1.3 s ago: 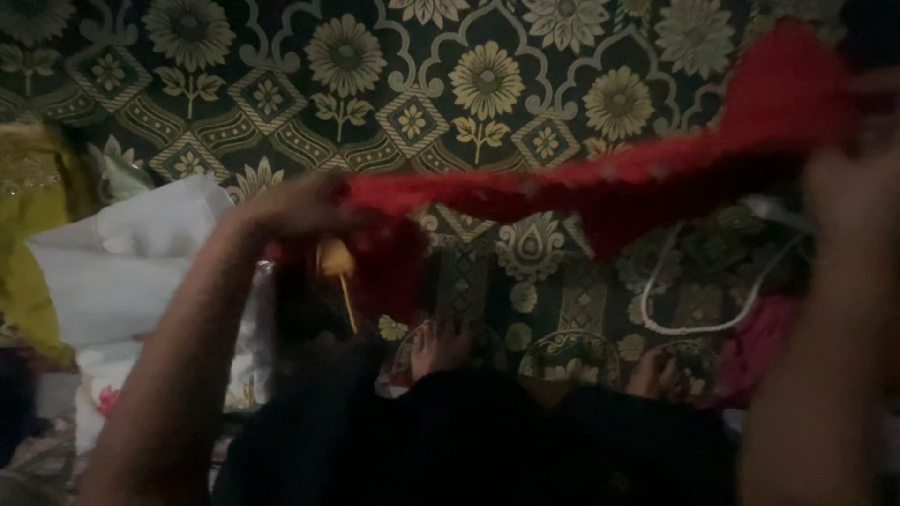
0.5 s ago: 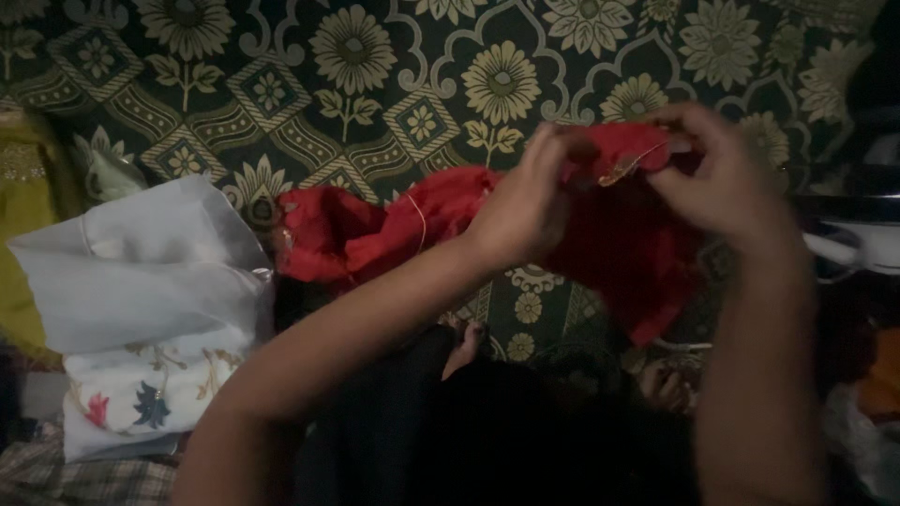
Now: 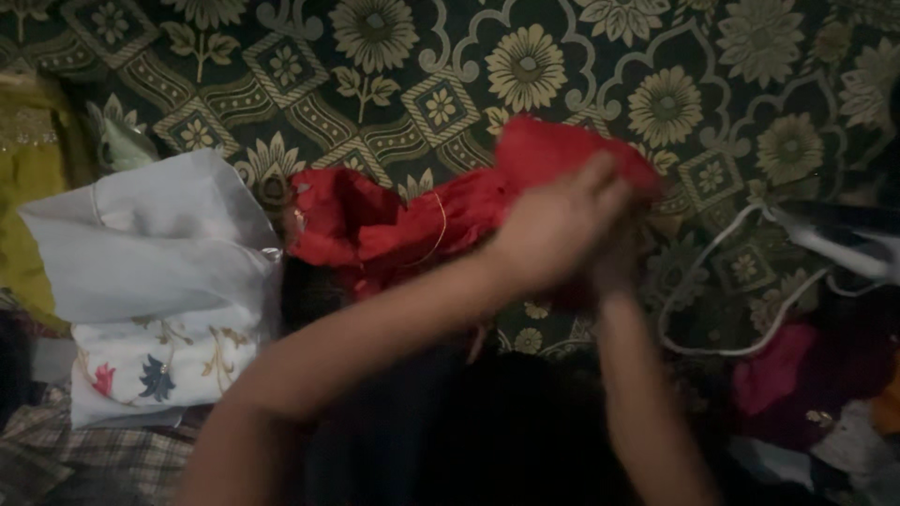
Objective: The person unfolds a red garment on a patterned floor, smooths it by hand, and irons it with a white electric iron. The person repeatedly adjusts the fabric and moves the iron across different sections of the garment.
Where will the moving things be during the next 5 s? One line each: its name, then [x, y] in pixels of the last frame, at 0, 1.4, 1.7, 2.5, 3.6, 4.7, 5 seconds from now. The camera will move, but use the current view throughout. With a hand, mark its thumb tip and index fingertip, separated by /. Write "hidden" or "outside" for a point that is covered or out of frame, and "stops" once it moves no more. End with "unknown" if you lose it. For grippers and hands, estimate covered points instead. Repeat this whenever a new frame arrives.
red blouse with gold sleeves: [471, 211] [545, 220] [561, 189] [506, 157] [537, 192] [580, 230] [579, 225]
left hand: [607, 219]/[616, 196] [507, 103]/[524, 95] [428, 133]/[421, 111] [286, 125]/[292, 76] [362, 207]/[347, 192] [493, 316]/[509, 300] [425, 220]/[433, 209]
right hand: [565, 211]/[567, 191] [802, 123]/[834, 98] [833, 22]/outside [496, 166]/[505, 121] [474, 263]/[477, 244] [417, 216]/[392, 180] [460, 260]/[446, 233]

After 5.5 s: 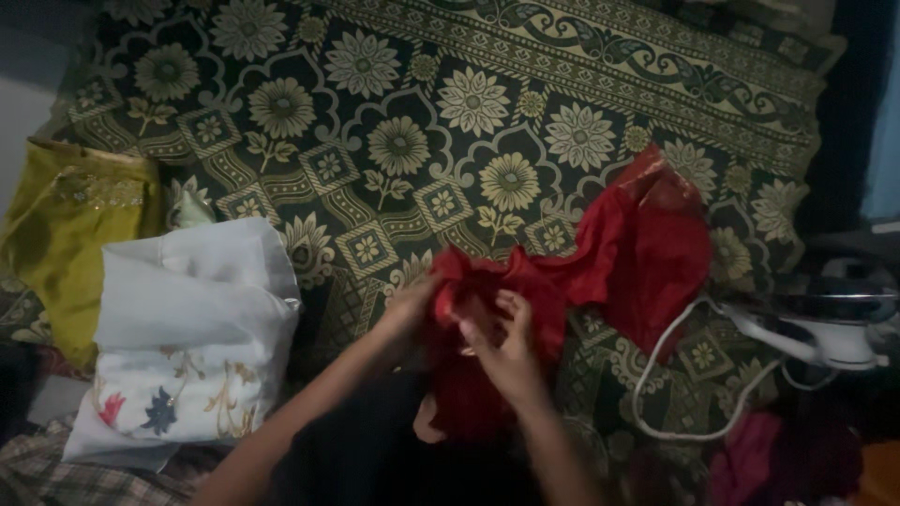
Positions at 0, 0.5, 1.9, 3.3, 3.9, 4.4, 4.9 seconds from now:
red blouse with gold sleeves: [577, 278] [571, 290] [524, 268] [604, 109] [542, 231] [516, 200] [533, 198]
left hand: [439, 278]/[450, 284] [430, 278]/[430, 278] [385, 283]/[379, 278] [539, 221]/[543, 202] [417, 299]/[444, 251] [321, 191]/[325, 178] [462, 386]/[453, 369]
right hand: [479, 323]/[498, 304] [509, 328]/[526, 318] [538, 312]/[547, 263] unknown

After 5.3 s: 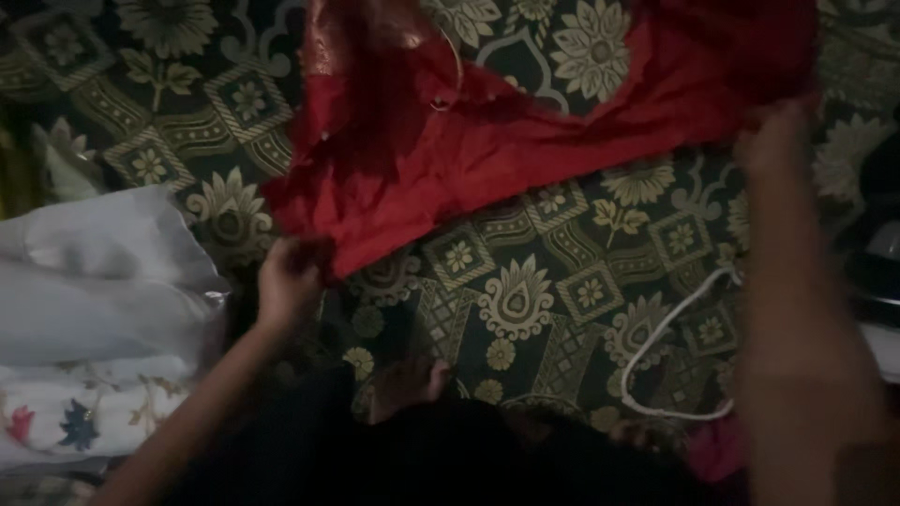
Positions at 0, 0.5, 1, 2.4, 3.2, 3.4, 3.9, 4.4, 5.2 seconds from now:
red blouse with gold sleeves: [541, 148] [557, 178] [540, 184] [576, 193] [551, 184] [551, 184] [551, 184] [551, 184] [500, 177]
white electric iron: [875, 316] [875, 316] [875, 316] [875, 316] [875, 316] [875, 316] [837, 237] [545, 168] [454, 167]
left hand: [312, 263]/[319, 241] [321, 292]/[307, 257] [461, 187]/[485, 150] [513, 165]/[531, 128] [544, 150]/[509, 89] [540, 156]/[511, 92] [526, 161]/[497, 95] [499, 162]/[479, 94] [416, 118]/[438, 90]
right hand: [789, 92]/[773, 86] [759, 168]/[796, 143] [561, 193]/[591, 159] [557, 197]/[551, 156] [741, 337]/[787, 343] [800, 346]/[848, 357] [836, 262]/[846, 257] [609, 200]/[617, 183] [530, 163]/[547, 155]

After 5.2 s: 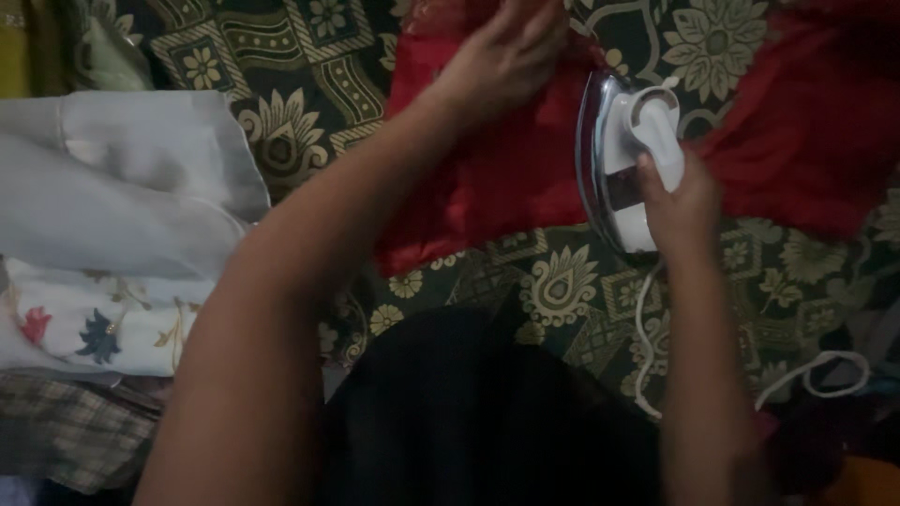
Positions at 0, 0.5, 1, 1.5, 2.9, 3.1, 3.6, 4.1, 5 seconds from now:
red blouse with gold sleeves: [562, 155] [547, 149] [532, 144] [513, 141] [608, 177] [608, 177] [608, 177] [608, 177] [618, 196]
white electric iron: [630, 162] [580, 134] [555, 113] [525, 111] [460, 130] [467, 200] [454, 170] [501, 246] [624, 329]
right hand: [643, 161]/[658, 155] [605, 128]/[618, 127] [583, 108]/[598, 112] [560, 104]/[569, 108] [505, 106]/[521, 97] [509, 197]/[525, 193] [491, 154]/[515, 157] [518, 251]/[542, 237] [627, 359]/[625, 362]

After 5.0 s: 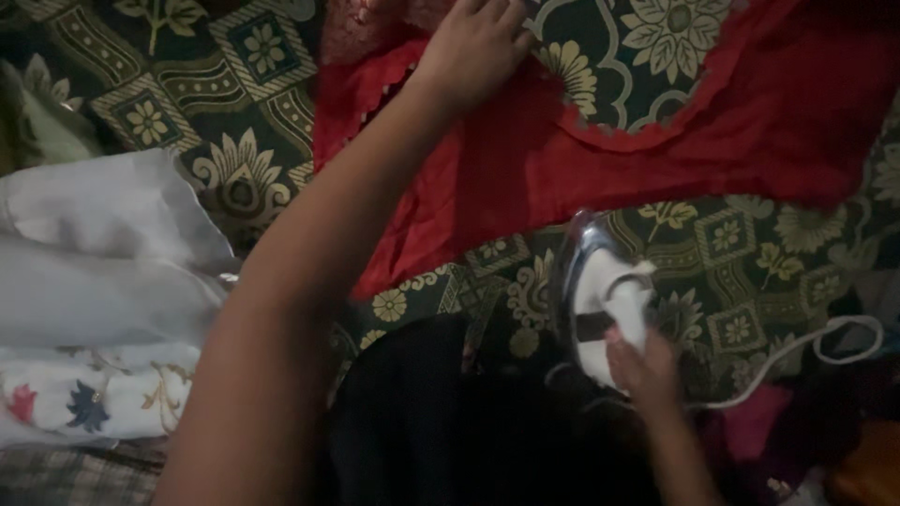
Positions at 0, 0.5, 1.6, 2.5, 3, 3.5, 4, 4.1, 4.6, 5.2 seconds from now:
red blouse with gold sleeves: [584, 169] [533, 155] [584, 156] stops
white electric iron: [602, 302] [593, 186] [675, 167] [723, 129] [782, 65] [781, 90] [770, 155] [762, 174] [725, 242] [823, 117]
left hand: [515, 49]/[523, 27] [509, 89]/[527, 56] [556, 161]/[552, 77] [538, 181]/[558, 88] [542, 188]/[567, 94] [532, 194]/[570, 97] [524, 173]/[575, 99] [522, 176]/[573, 99] [527, 167]/[567, 100] [529, 167]/[568, 96]
right hand: [614, 330]/[614, 334] [617, 179]/[601, 212] [720, 157]/[689, 184] [767, 106]/[738, 140] [853, 17]/[820, 52] [849, 35]/[814, 94] [825, 126]/[787, 168] [810, 151]/[779, 196] [769, 233]/[747, 254] outside/[856, 122]

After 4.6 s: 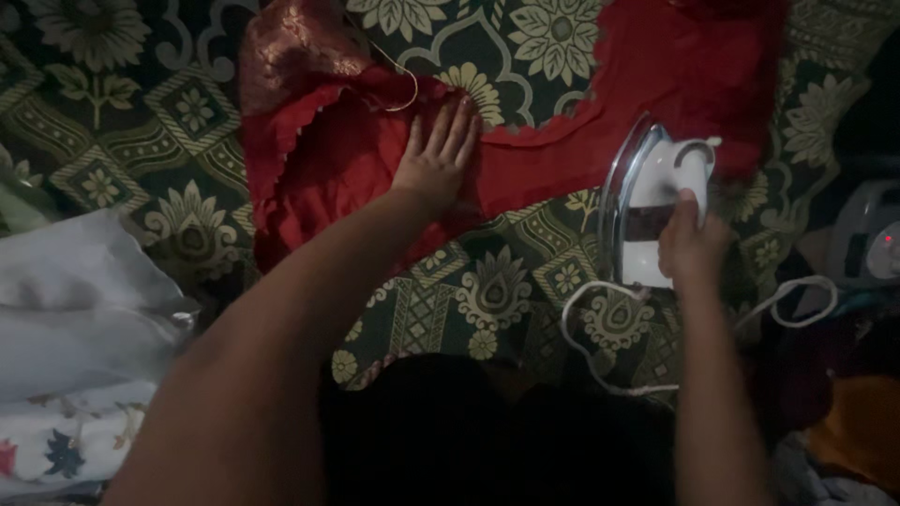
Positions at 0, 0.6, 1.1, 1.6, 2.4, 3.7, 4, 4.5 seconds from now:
red blouse with gold sleeves: [517, 166] [517, 166] [517, 166] [517, 166] [517, 166] [499, 214] [494, 207] [479, 196]
white electric iron: [654, 208] [695, 78] [724, 189] [732, 132] [730, 159] [395, 318] [320, 306] [284, 288]
left hand: [460, 181]/[475, 116] [460, 180]/[473, 112] [477, 219]/[471, 115] [462, 208]/[467, 113] [435, 222]/[451, 146] [276, 355]/[254, 324] [251, 302]/[238, 294] [250, 304]/[250, 296]
right hand: [689, 190]/[677, 215] [742, 17]/[724, 75] [766, 165]/[749, 200] [775, 99]/[763, 141] [784, 122]/[740, 136] [422, 320]/[416, 335] [324, 294]/[334, 321] [283, 266]/[302, 297]

